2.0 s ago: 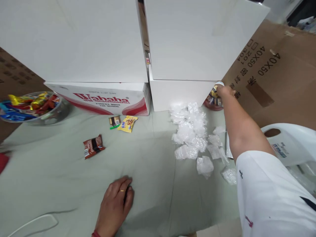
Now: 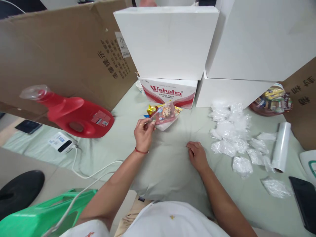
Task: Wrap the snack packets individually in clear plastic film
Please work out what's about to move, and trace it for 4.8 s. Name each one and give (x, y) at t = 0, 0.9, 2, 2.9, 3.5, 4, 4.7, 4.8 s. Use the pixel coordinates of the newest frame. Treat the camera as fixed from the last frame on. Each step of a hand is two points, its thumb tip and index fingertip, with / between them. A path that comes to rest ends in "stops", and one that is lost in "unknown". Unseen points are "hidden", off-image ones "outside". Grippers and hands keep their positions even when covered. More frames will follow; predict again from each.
clear plastic tub: (165, 117) (205, 133) (275, 120) (279, 123) stops
sheet of clear plastic film: (223, 148) (223, 148) (223, 148) (223, 148) (223, 147) (205, 173) stops
left hand: (153, 122)/(151, 122) (192, 141)/(194, 141) (184, 164)/(186, 165) (163, 122)/(160, 117) (166, 176)/(168, 174) (205, 179)/(200, 180) (197, 177)/(193, 175) (195, 173)/(193, 171)
right hand: (190, 149)/(184, 146) (233, 152)/(226, 150) (273, 130)/(268, 127) (209, 169)/(203, 167) (228, 152)/(222, 147) (208, 182)/(208, 184) (216, 178)/(214, 177) (215, 178)/(213, 177)

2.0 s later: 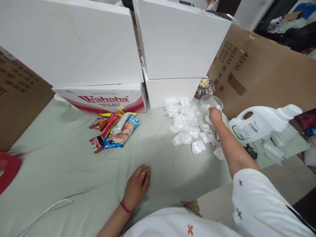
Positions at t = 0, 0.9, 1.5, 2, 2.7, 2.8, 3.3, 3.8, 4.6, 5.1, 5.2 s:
sheet of clear plastic film: (182, 139) (182, 139) (182, 139) (169, 171) (168, 170) (169, 169) (177, 166) (171, 171) (177, 179) (171, 178) (172, 177)
left hand: (149, 173)/(152, 172) (111, 138)/(104, 133) (129, 198)/(133, 193) (169, 177)/(167, 180) (162, 180)/(160, 179) (159, 176)/(160, 175) (172, 186)/(164, 180) (162, 178)/(160, 178) (166, 177)/(163, 177) (166, 180)/(162, 179) (164, 179)/(160, 179)
right hand: (212, 113)/(210, 112) (173, 165)/(169, 165) (186, 142)/(182, 140) (174, 178)/(175, 179) (178, 171)/(179, 170) (178, 171)/(178, 170) (182, 168)/(184, 170) (182, 171)/(183, 170) (187, 179)/(188, 182) (176, 186)/(174, 172) (181, 180)/(178, 169)

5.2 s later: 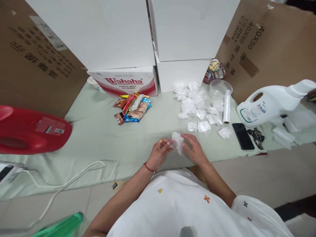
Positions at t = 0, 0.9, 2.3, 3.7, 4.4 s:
sheet of clear plastic film: (177, 142) (169, 151) (175, 144) (164, 135) (160, 148)
left hand: (170, 142)/(168, 144) (157, 141)/(153, 144) (152, 145)/(149, 148) (149, 136)/(150, 143) (145, 145)/(147, 152)
right hand: (184, 144)/(182, 137) (192, 136)/(191, 140) (196, 137)/(195, 140) (181, 144)/(182, 144) (168, 142)/(168, 139)

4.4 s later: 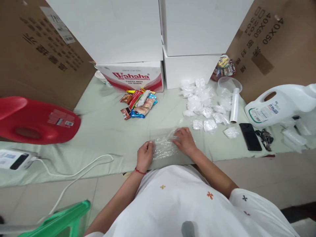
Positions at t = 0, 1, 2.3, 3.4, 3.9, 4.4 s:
beige snack packet: (148, 103) (148, 103) (148, 103) (148, 103) (145, 103) (159, 135)
left hand: (150, 141)/(152, 148) (147, 134)/(145, 130) (154, 131)/(153, 122) (158, 136)/(155, 125) (158, 136)/(155, 125) (151, 132)/(152, 123)
right hand: (173, 140)/(173, 136) (186, 130)/(186, 134) (188, 146)/(190, 144) (191, 123)/(190, 125) (147, 102)/(144, 100) (163, 140)/(158, 136)

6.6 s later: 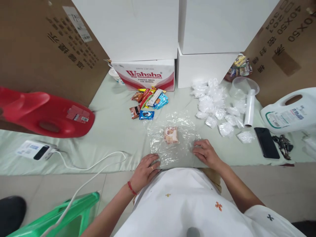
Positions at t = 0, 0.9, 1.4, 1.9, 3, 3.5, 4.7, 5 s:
sheet of clear plastic film: (174, 140) (170, 129) (175, 127) (174, 128) (176, 128) (174, 128) (166, 130) (170, 131)
beige snack packet: (171, 139) (171, 139) (171, 139) (172, 141) (172, 145) (171, 144) (178, 141) (177, 141)
beige snack packet: (170, 134) (170, 134) (171, 132) (170, 136) (171, 140) (171, 140) (177, 138) (176, 138)
left hand: (158, 168)/(161, 165) (151, 127)/(152, 122) (172, 134)/(170, 130) (172, 133)/(173, 135) (173, 137)/(174, 134) (172, 132)/(170, 135) (173, 138)/(177, 135) (173, 137)/(176, 137)
right hand: (195, 152)/(193, 153) (190, 128)/(190, 130) (189, 127)/(190, 130) (190, 127)/(191, 131) (175, 156)/(172, 146) (175, 142)/(176, 144) (168, 119)/(166, 114) (164, 121)/(163, 121)

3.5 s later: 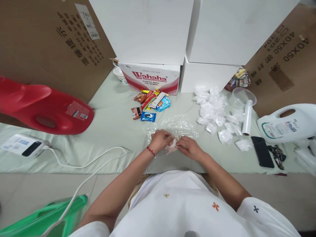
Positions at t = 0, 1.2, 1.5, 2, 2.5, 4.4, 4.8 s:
sheet of clear plastic film: (175, 132) (167, 133) (171, 134) (174, 139) (175, 141) (186, 143) (187, 141)
beige snack packet: (172, 148) (178, 145) (178, 145) (175, 143) (174, 143) (187, 145) (186, 143)
beige snack packet: (172, 144) (179, 142) (178, 142) (175, 140) (174, 140) (188, 142) (188, 140)
left hand: (173, 136)/(171, 138) (174, 142)/(178, 139) (174, 141)/(177, 141) (169, 146)/(170, 146) (167, 146)/(162, 145) (184, 151)/(182, 139) (191, 147)/(184, 140)
right hand: (176, 146)/(176, 148) (170, 122)/(168, 117) (166, 124)/(165, 124) (180, 149)/(171, 150) (182, 149)/(174, 151) unknown

